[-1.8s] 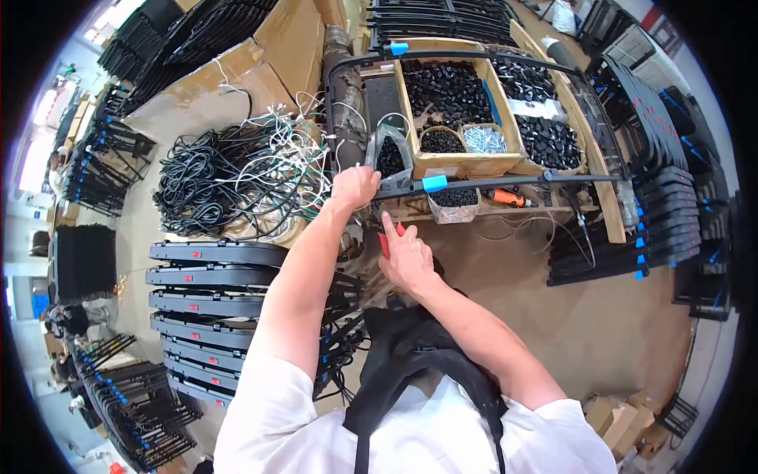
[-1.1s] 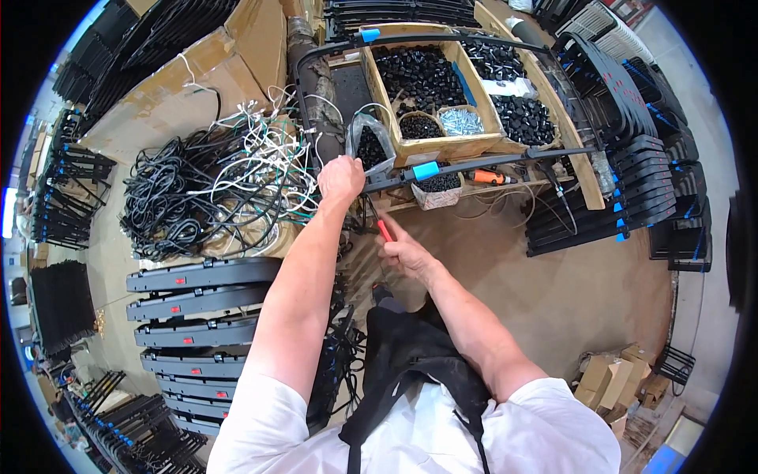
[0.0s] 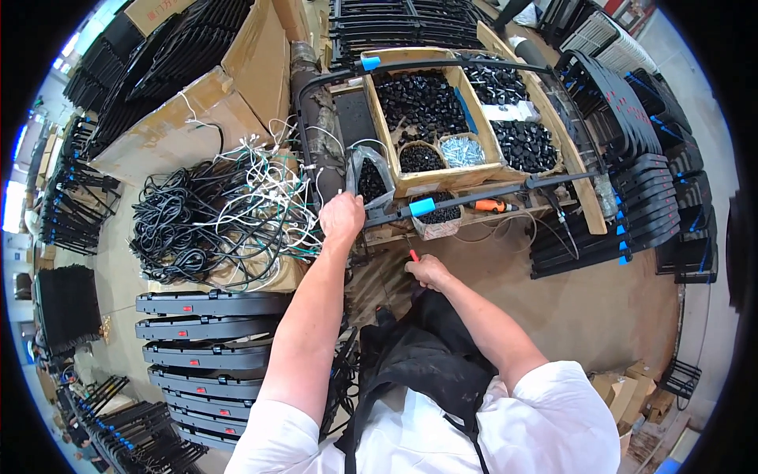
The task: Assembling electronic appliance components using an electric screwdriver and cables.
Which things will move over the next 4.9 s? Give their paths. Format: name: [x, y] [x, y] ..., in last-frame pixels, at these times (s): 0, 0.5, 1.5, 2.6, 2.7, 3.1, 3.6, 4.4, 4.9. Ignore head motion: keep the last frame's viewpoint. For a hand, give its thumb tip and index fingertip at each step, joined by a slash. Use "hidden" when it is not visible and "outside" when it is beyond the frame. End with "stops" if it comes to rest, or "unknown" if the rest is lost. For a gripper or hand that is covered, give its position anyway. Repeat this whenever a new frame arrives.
red-handled pliers: [413, 254] [394, 253] [401, 239] stops
black vented plastic cover: hidden [133, 82] [127, 74] [425, 139] [437, 150] [440, 163] [440, 156] [460, 120] [467, 117]
left hand: [366, 195]/[356, 202] [371, 197]/[360, 196] [168, 71]/[160, 60] [340, 239]/[320, 242] [339, 225]/[317, 230] [273, 201]/[269, 210] [212, 242]/[207, 250] [320, 255]/[317, 254] [303, 259]/[295, 255]
right hand: [413, 268]/[420, 268] [395, 259]/[396, 259] [448, 214]/[433, 206] [454, 167]/[448, 168] [462, 179]/[456, 180] [465, 189]/[461, 182] [469, 184]/[463, 182] [471, 143]/[466, 148] [479, 146]/[483, 148]

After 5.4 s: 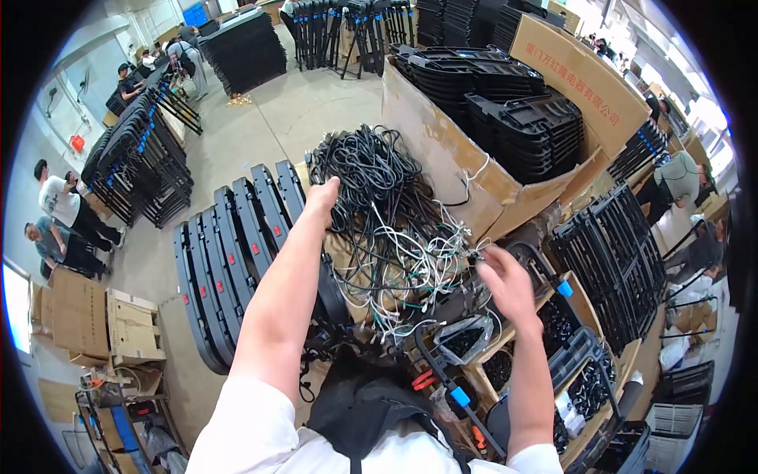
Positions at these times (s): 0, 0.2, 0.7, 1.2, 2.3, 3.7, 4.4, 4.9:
bundle of black power cables: [379, 201] [398, 201] [386, 188] [388, 192] [381, 194] stops
left hand: [339, 179]/[337, 191] [360, 178]/[353, 197] [375, 163]/[361, 193] [383, 168]/[377, 190] [371, 171]/[389, 188] [349, 181]/[360, 192] [347, 181]/[361, 189] [352, 180]/[367, 190]
right hand: [485, 270]/[491, 252] [431, 185]/[453, 167] [392, 164]/[414, 179] [396, 169]/[417, 181] [393, 179]/[404, 182] [371, 192]/[401, 171] [368, 183]/[412, 166] [375, 175]/[400, 173]

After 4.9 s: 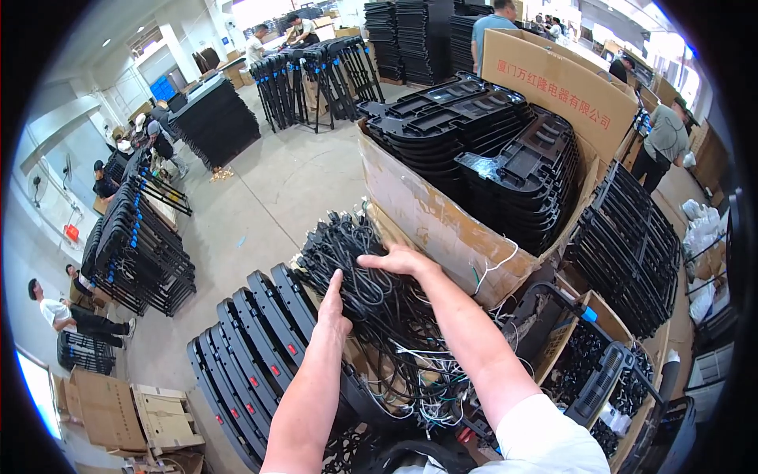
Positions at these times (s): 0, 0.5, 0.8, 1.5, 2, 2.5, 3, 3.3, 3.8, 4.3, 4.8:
bundle of black power cables: [367, 282] [358, 279] [356, 276] [360, 281] [351, 220] [424, 108] [418, 301] [399, 288] [419, 297] [448, 317] [449, 325]
black cable with white wire ends: hidden hidden hidden hidden hidden hidden hidden hidden hidden [466, 344] [526, 352]
left hand: [335, 271]/[354, 275] [348, 267]/[362, 277] [357, 264]/[371, 274] [364, 263]/[375, 276] [364, 219]/[367, 199] outside/[380, 26] [390, 277]/[475, 218] [374, 293]/[424, 264] [367, 295]/[408, 268] [408, 326]/[417, 296] [442, 347]/[454, 320]
right hand: [359, 264]/[383, 246] [368, 260]/[373, 282] [379, 257]/[377, 275] [390, 257]/[382, 275] [407, 205]/[394, 185] [452, 27]/[414, 23] [393, 250]/[406, 227] [361, 289]/[360, 287] [441, 378]/[439, 373] [466, 357]/[468, 356] [546, 369]/[548, 372]

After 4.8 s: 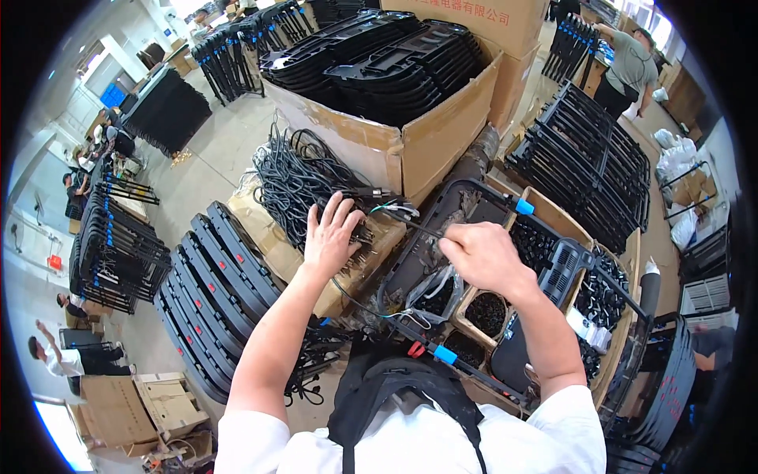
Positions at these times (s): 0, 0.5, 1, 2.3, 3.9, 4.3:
bundle of black power cables: [310, 196] [309, 201] [321, 225] [302, 206] [304, 203] [291, 201]
black cable with white wire ends: [420, 228] [607, 254] [667, 254] hidden hidden hidden
black cable with white wire ends: [352, 299] [352, 299] [352, 299] [367, 286] hidden hidden
left hand: [357, 246]/[360, 215] [357, 253]/[349, 223] [520, 352]/[537, 291] [299, 227]/[276, 196] [271, 216]/[249, 195] [362, 231]/[362, 194]
right hand: [447, 244]/[457, 251] [677, 274]/[668, 265] unknown

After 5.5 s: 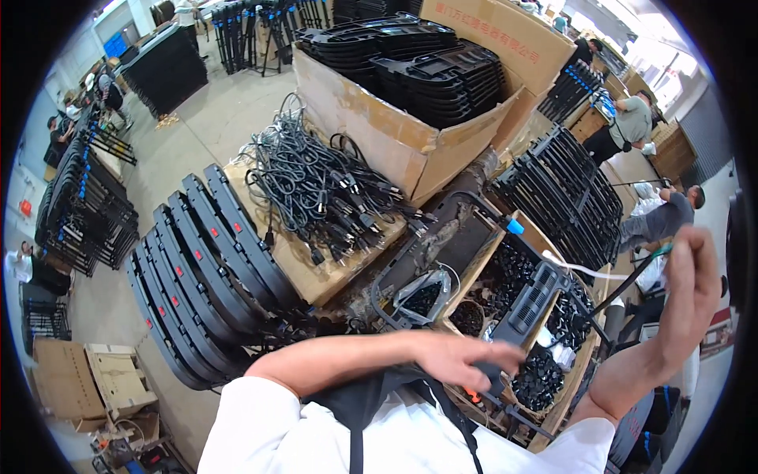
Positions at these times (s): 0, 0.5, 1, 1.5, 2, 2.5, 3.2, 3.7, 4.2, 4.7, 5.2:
black metal tube frame with blue tape: [491, 310] [491, 310] [491, 310] [491, 310] [491, 310] [491, 310] [491, 310] [491, 310] [499, 315] [503, 325] [504, 321]
bundle of black power cables: [314, 187] [314, 187] [322, 187] [315, 185] [317, 195] [305, 195] [306, 202] [306, 216] [306, 204] [307, 191] [307, 191]
black cable with white wire ends: [628, 282] [553, 43] hidden hidden hidden hidden hidden hidden hidden hidden hidden
left hand: [482, 383]/[520, 348] [477, 316]/[484, 316] [279, 178]/[264, 176] [369, 170]/[368, 152] [323, 217]/[326, 203] [344, 176]/[362, 171] [329, 169]/[338, 163] [314, 163]/[314, 160] [350, 156]/[353, 144] [406, 345]/[406, 338] [400, 332]/[402, 325]

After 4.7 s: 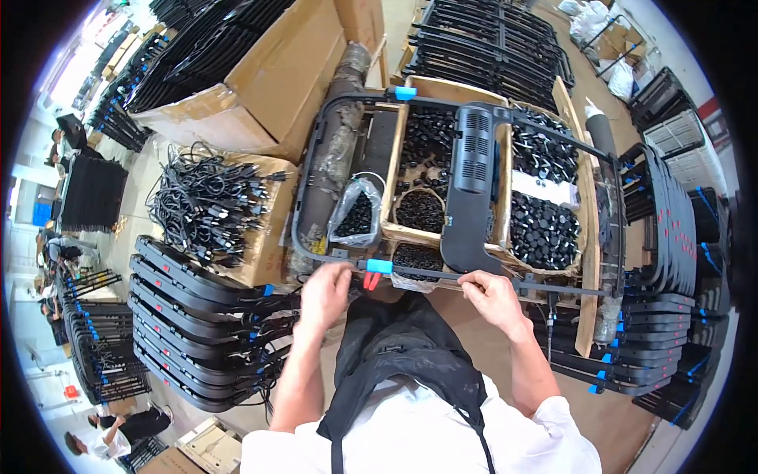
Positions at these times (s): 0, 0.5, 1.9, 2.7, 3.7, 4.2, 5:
black metal tube frame with blue tape: [456, 196] [455, 192] [441, 188] stops
black vented plastic cover: [470, 187] [469, 189] [332, 181] stops
orange electric screwdriver: [479, 282] [479, 282] hidden hidden [495, 279] [508, 309] [551, 318]
left hand: [349, 275]/[349, 269] [336, 267]/[335, 259] [277, 187]/[276, 171] [402, 251]/[402, 247] [427, 262]/[427, 252] [420, 251]/[424, 253] [414, 240]/[424, 240]
right hand: [467, 287]/[463, 282] [483, 199]/[487, 196] [342, 187]/[346, 183] [467, 267]/[461, 268] [494, 265]/[488, 265] [508, 297]/[502, 293] [518, 332]/[537, 280]

